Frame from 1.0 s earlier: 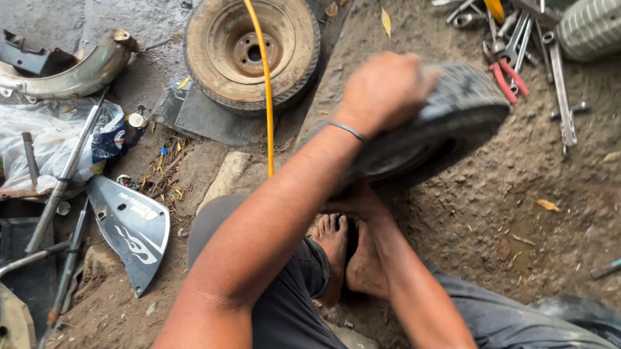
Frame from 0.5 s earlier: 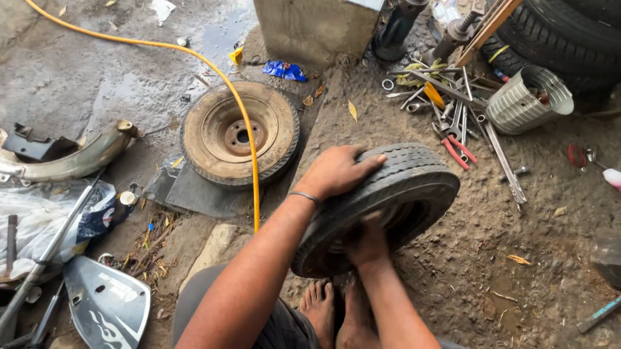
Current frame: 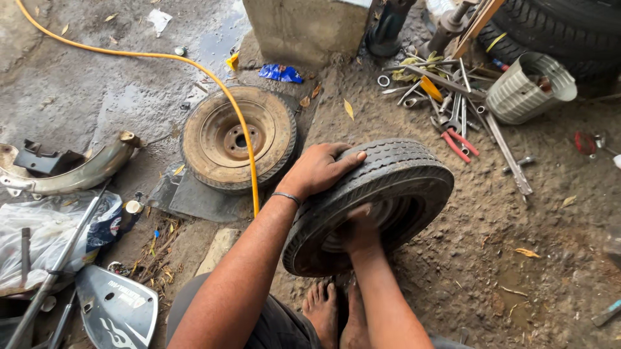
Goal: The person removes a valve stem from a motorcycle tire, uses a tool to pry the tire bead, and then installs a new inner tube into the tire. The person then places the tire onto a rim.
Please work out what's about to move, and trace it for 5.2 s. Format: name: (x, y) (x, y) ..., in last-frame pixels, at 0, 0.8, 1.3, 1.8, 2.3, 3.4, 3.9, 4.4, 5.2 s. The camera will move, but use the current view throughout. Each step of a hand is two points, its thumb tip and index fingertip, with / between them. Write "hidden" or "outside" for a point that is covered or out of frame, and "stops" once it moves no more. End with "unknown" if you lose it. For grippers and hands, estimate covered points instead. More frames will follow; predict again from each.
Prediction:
black tire with silver rim: (370, 208) (369, 209) (370, 209) (369, 214) (382, 208) (372, 207) (369, 204) (391, 204) (379, 227)
left hand: (363, 156)/(353, 152) (363, 157)/(354, 153) (363, 156)/(354, 153) (385, 177)/(383, 151) (379, 162)/(370, 147) (388, 166)/(367, 157) (390, 158)/(362, 161) (392, 166)/(369, 158) (308, 204)/(333, 200)
right hand: (361, 207)/(339, 185) (330, 220)/(319, 208) (378, 199)/(349, 185) (393, 203)/(369, 185) (311, 242)/(318, 218) (289, 279)/(293, 242) (293, 264)/(303, 230) (326, 236)/(334, 209) (489, 277)/(498, 269)

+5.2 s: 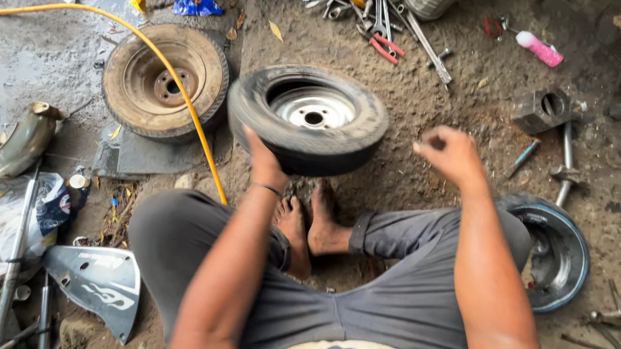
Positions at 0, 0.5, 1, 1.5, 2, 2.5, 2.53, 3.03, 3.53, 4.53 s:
black tire with silver rim: (309, 118) (321, 133) (330, 140) (330, 140) (330, 140) (332, 135) (332, 134) (345, 143) (347, 145) (321, 139)
long flat screwdriver: hidden hidden hidden hidden hidden hidden hidden hidden (429, 263) (463, 137)
left hand: (244, 119)/(272, 117) (298, 149)/(270, 180) (351, 225)/(349, 214) (337, 214)/(331, 202) (308, 208)/(308, 205) (328, 192)/(328, 165) (326, 187)/(326, 166) (332, 191)/(324, 176) (302, 189)/(301, 178) (286, 155)/(250, 162)
right hand: (414, 149)/(421, 141) (389, 162)/(394, 146) (392, 173)/(398, 158) (406, 186)/(415, 172) (408, 166)/(415, 130) (401, 185)/(406, 157) (399, 185)/(406, 158) (360, 157)/(374, 143) (493, 179)/(490, 192) (481, 152)/(483, 148)

